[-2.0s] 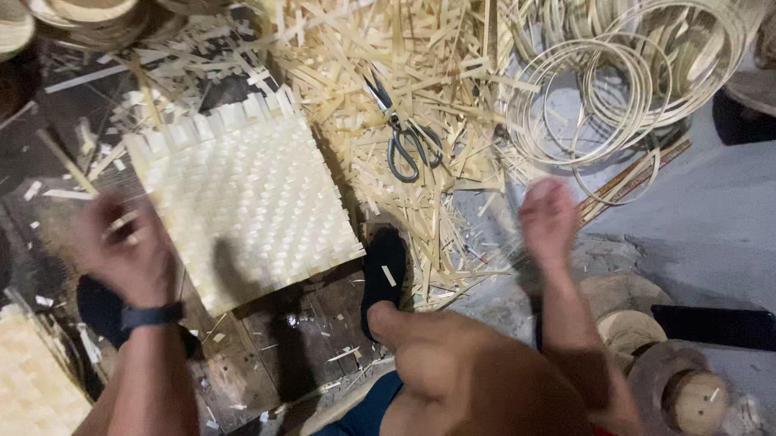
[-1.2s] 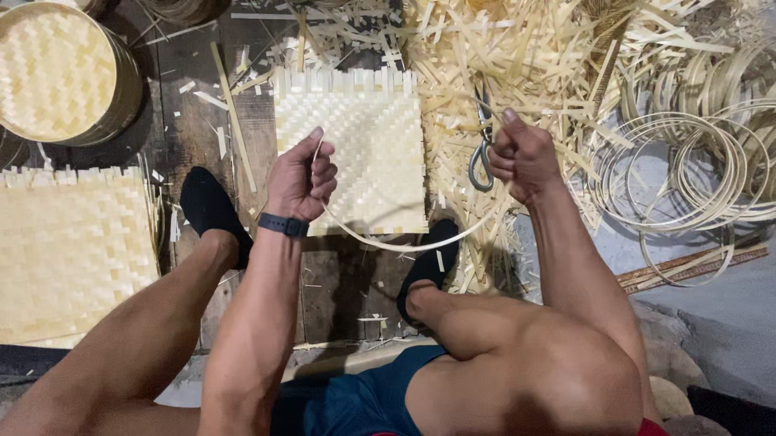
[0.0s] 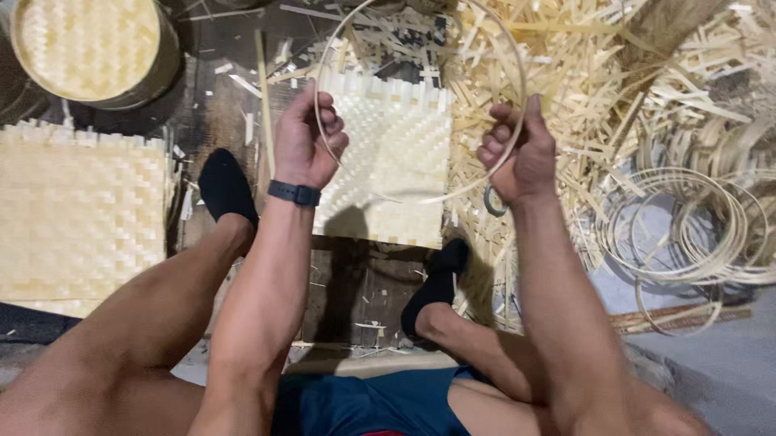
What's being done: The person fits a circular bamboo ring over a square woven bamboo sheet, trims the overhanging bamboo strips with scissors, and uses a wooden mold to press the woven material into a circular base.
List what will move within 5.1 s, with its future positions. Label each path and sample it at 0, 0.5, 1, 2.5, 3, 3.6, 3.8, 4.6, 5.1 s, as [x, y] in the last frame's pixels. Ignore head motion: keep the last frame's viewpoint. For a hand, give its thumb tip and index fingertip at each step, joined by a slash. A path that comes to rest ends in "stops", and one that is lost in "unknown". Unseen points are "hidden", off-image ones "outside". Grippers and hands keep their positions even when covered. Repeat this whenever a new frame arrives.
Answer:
thin bamboo ring: [421, 94] [411, 111] [412, 155] [380, 156] [379, 159] [374, 163] [375, 163] [386, 157] [385, 160]
left hand: [307, 84]/[322, 103] [308, 93]/[313, 122] [326, 117]/[334, 139] [319, 157]/[313, 153] [319, 161]/[312, 156] [312, 168]/[305, 161] [313, 163]/[308, 157] [379, 102]/[378, 101] [385, 99]/[374, 114]
right hand: [544, 94]/[498, 113] [509, 137]/[492, 169] [490, 118]/[472, 140] [440, 164]/[444, 161] [439, 164]/[443, 163] [438, 168]/[444, 169] [439, 169]/[443, 169] [348, 227]/[354, 182] [409, 108]/[407, 111]

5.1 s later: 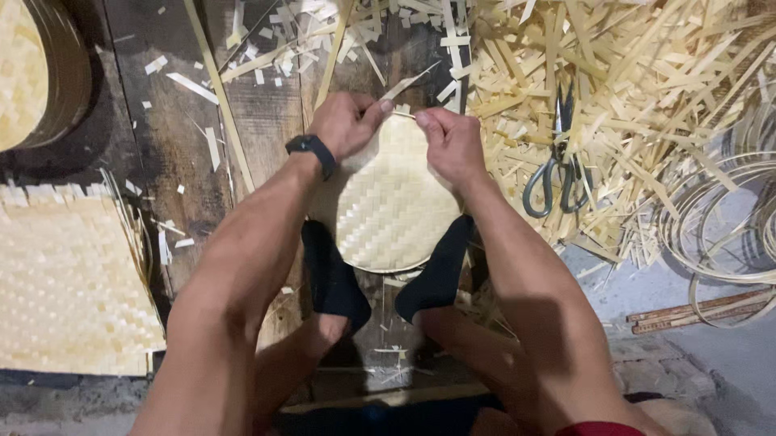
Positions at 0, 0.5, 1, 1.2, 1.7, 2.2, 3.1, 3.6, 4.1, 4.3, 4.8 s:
thin bamboo ring: [393, 191] [389, 188] [385, 189] [380, 197] [380, 197] [366, 188] [379, 183] [393, 177] stops
woven bamboo sheet: [393, 194] [389, 188] [385, 189] [380, 197] [380, 197] [365, 173] [384, 186] [393, 188] [387, 183] stops
round wooden mold: hidden hidden hidden hidden hidden hidden [380, 183] [396, 177] stops
dark-handled scissors: [559, 155] [559, 155] [559, 155] [559, 155] [559, 155] [559, 155] [536, 163] [525, 224] [470, 193] [478, 188] [472, 165]
left hand: [389, 102]/[376, 117] [381, 109]/[365, 131] [340, 112]/[327, 146] [277, 123]/[290, 136] [265, 185]/[260, 191] [219, 175]/[244, 163] [433, 184]/[389, 127] [426, 200]/[378, 132] [431, 193]/[402, 163] [429, 195]/[402, 165] [422, 209]/[406, 176]
right hand: [421, 114]/[418, 116] [441, 131]/[436, 157] [443, 135]/[439, 160] [486, 135]/[481, 144] [523, 238]/[525, 221] [506, 190]/[476, 193] [521, 205]/[544, 190] [504, 240]/[520, 246] [466, 210]/[487, 211] [482, 202]/[501, 192] [475, 174]/[499, 160]

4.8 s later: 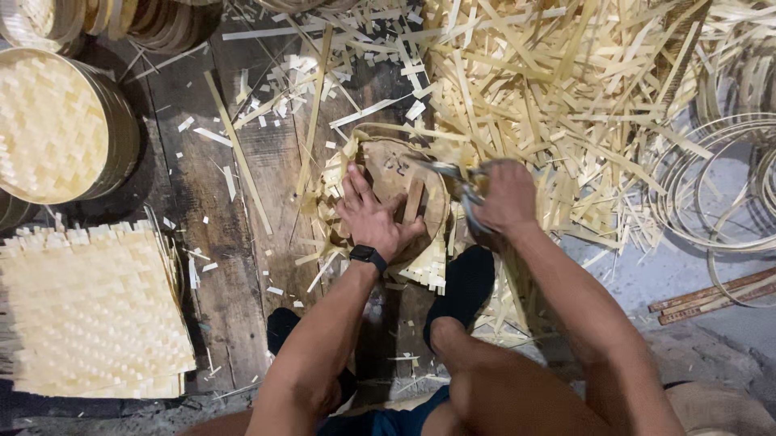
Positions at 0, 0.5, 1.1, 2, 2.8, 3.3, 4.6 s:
round wooden mold: [388, 200] [389, 208] [389, 212] [385, 214] stops
dark-handled scissors: [458, 177] [443, 166] [457, 166] [437, 164] [449, 168] [432, 160] [446, 168]
left hand: [420, 224]/[402, 196] [409, 243]/[401, 210] [388, 234]/[418, 211] [391, 260]/[399, 251] [427, 222]/[379, 181] [423, 237]/[396, 182] [400, 246]/[423, 219]
right hand: [466, 185]/[487, 170] [460, 180]/[477, 172] [465, 181]/[488, 182] [469, 178]/[476, 170] [488, 163]/[486, 153] [482, 168]/[481, 163] [463, 180]/[483, 176]

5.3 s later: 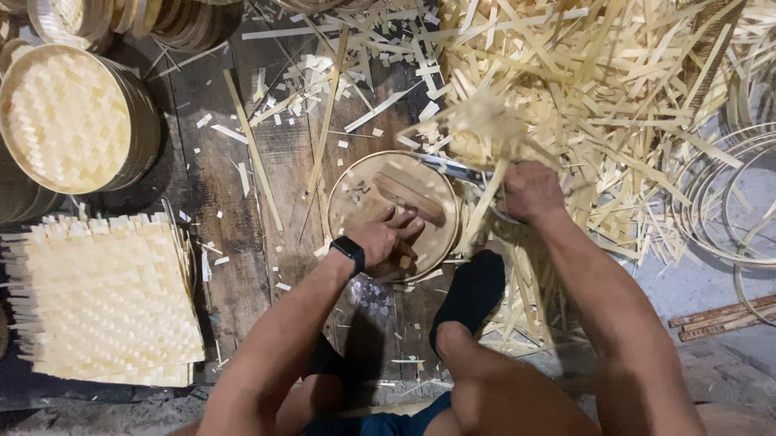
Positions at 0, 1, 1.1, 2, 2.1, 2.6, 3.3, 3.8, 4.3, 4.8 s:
thin bamboo ring: [394, 217] [392, 224] [392, 226] [399, 228] [397, 229] [389, 225] [389, 199] [401, 192] [357, 155] [312, 176]
woven bamboo sheet: hidden hidden hidden hidden hidden hidden hidden [400, 189] [357, 155] [312, 176]
round wooden mold: [394, 217] [392, 225] [393, 226] [397, 230] [396, 230] [391, 224] [393, 198] [419, 202] [435, 222] [397, 188]
dark-handled scissors: [470, 176] [452, 167] [464, 140] [547, 153] stops
left hand: [401, 258]/[419, 259] [384, 267]/[411, 252] [386, 269]/[412, 258] [422, 168]/[409, 164] [417, 165]/[408, 163] [331, 213]/[323, 211] [360, 245]/[364, 245] [385, 235]/[377, 195] [309, 148]/[317, 129] [220, 135]/[234, 149]
right hand: [501, 191]/[510, 180] [479, 173]/[484, 170] [498, 166]/[491, 147] [455, 219]/[461, 220] [454, 219]/[461, 220] [445, 232]/[449, 231] [435, 236]/[436, 244] [407, 222]/[402, 206] [455, 248]/[451, 212] [411, 217]/[407, 194]

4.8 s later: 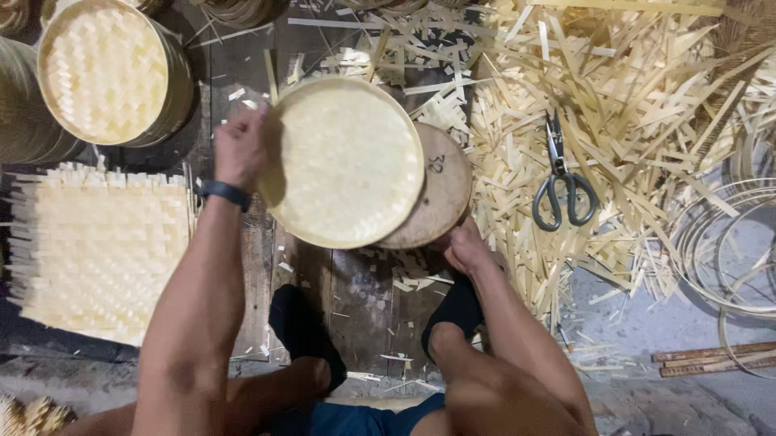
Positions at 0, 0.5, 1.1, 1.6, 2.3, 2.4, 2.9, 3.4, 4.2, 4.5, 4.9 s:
thin bamboo ring: [341, 162] [402, 196] [361, 156] [77, 62] [96, 67] [122, 66] stops
woven bamboo sheet: [341, 162] [402, 196] [361, 156] [77, 62] [96, 67] [122, 66] stops
woven bamboo sheet: [97, 252] [97, 252] [97, 252] [97, 252] [97, 252] [97, 252] [106, 243] [331, 190] [421, 188] [423, 183] [428, 170]
left hand: [262, 107]/[271, 124] [366, 136]/[363, 143] [329, 235]/[336, 227] [143, 139]/[135, 110] [148, 140]/[117, 102] [181, 190]/[112, 157] [146, 257]/[143, 260] [335, 266]/[343, 249] [360, 196]/[351, 199] [362, 194]/[341, 186] [303, 188]/[283, 177]
right hand: [433, 216]/[429, 195] [486, 248]/[475, 239] [473, 257]/[480, 241] [477, 255]/[483, 245] [480, 253]/[486, 245] [479, 254]/[483, 243] [477, 248]/[482, 243] [495, 234]/[486, 227] [482, 214]/[499, 216] [624, 241]/[639, 230] [683, 306]/[677, 302]

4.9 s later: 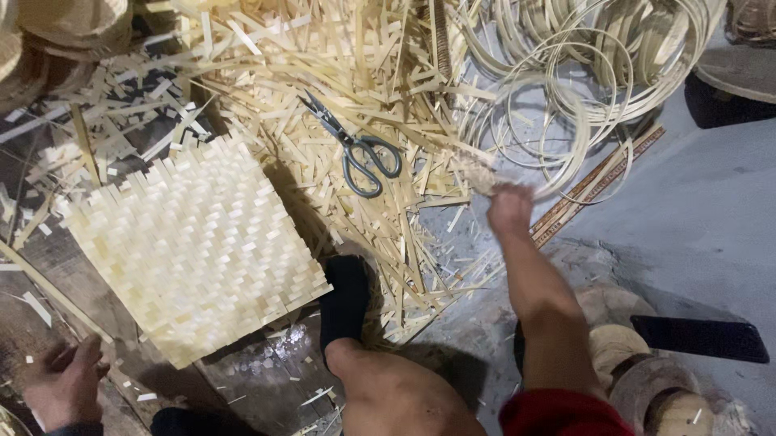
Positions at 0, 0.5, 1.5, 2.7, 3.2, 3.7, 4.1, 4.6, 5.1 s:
thin bamboo ring: [527, 139] [566, 126] [144, 315] [194, 413] [198, 390] [144, 334] [95, 307] [130, 259] [189, 248]
left hand: [94, 339]/[65, 343] [146, 289]/[152, 274] outside/[17, 364] outside/[65, 358] [17, 333]/[106, 362] outside outside [1, 328]/[28, 304] [119, 290]/[110, 285]
right hand: [496, 200]/[493, 198] [481, 193]/[480, 187] [150, 191]/[188, 227] [120, 383]/[126, 343] [104, 363]/[127, 323] [181, 212]/[201, 238] [188, 210]/[207, 245] [221, 222]/[229, 206] [258, 219]/[260, 210]

